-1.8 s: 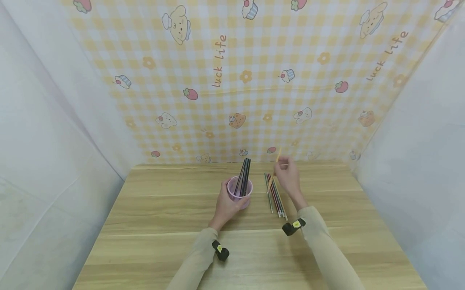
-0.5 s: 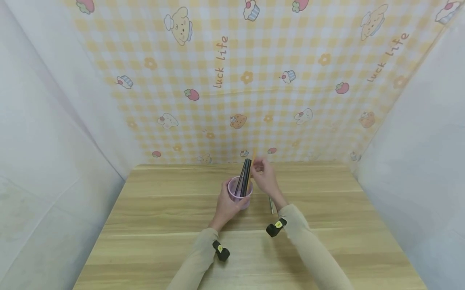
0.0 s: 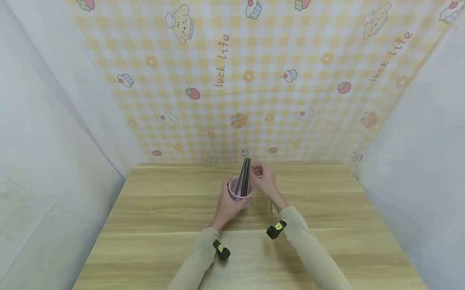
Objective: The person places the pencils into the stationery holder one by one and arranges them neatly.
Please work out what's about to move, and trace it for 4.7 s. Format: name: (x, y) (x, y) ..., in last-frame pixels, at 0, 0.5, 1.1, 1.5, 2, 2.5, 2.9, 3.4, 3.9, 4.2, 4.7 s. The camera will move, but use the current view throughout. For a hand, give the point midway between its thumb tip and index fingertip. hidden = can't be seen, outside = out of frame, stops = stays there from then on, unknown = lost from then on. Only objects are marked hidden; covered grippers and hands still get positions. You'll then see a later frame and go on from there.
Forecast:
yellow pencil: (282, 199) (282, 199) (282, 199) (282, 199) (282, 199) (282, 199) (285, 201) (289, 202) (288, 193) (285, 186) (279, 175)
right hand: (248, 171) (256, 170) (271, 173) (276, 177) (278, 183) (278, 187) (278, 188) (282, 189) (282, 179) (282, 173) (278, 160)

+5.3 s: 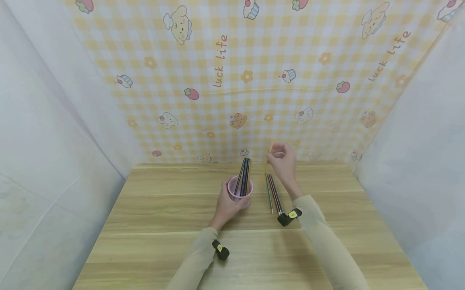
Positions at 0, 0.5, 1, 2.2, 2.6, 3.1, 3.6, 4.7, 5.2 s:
yellow pencil: (267, 164) (257, 164) (252, 173) (244, 176) stops
green striped pencil: (278, 196) (278, 196) (278, 196) (278, 196) (278, 196) (278, 196) (279, 195) (277, 179) (265, 160)
right hand: (268, 151) (258, 152) (251, 161) (260, 171) (271, 177) (275, 186) (275, 189) (272, 170) (265, 154)

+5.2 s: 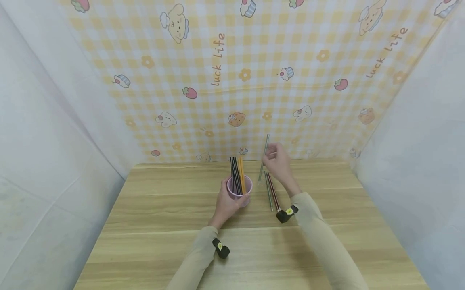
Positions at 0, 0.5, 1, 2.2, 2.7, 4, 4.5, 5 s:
green striped pencil: (264, 158) (255, 156) (248, 167) (242, 174) stops
red striped pencil: (274, 193) (274, 193) (274, 193) (274, 193) (274, 193) (276, 190) (274, 177) (271, 167)
right hand: (263, 152) (254, 152) (247, 162) (264, 174) (271, 185) (272, 185) (271, 171) (269, 162)

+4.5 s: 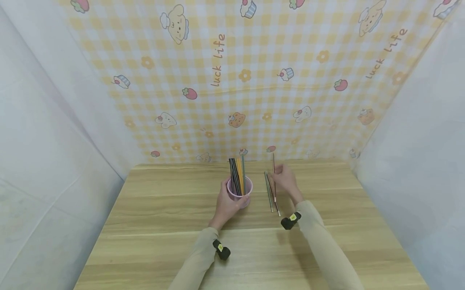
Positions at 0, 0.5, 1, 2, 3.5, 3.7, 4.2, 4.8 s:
red striped pencil: (275, 178) (271, 168) (264, 160) (245, 175) stops
right hand: (271, 172) (269, 162) (262, 156) (247, 169) (272, 179) (272, 182) (273, 187) (272, 190)

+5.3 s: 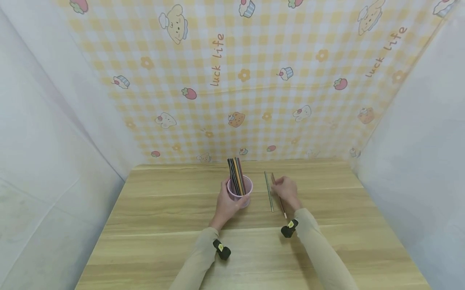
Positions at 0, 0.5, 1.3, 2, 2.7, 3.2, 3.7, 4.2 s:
red striped pencil: (279, 195) (277, 182) (259, 156) (247, 171) (243, 173) stops
right hand: (272, 186) (273, 171) (257, 148) (244, 165) (253, 170) (265, 176) (268, 187) (269, 191)

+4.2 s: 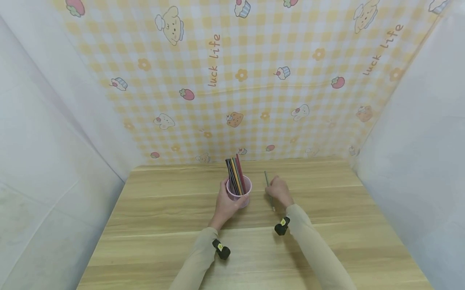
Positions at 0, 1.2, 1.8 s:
green striped pencil: (270, 191) (266, 180) (259, 154)
right hand: (268, 190) (264, 173) (256, 154)

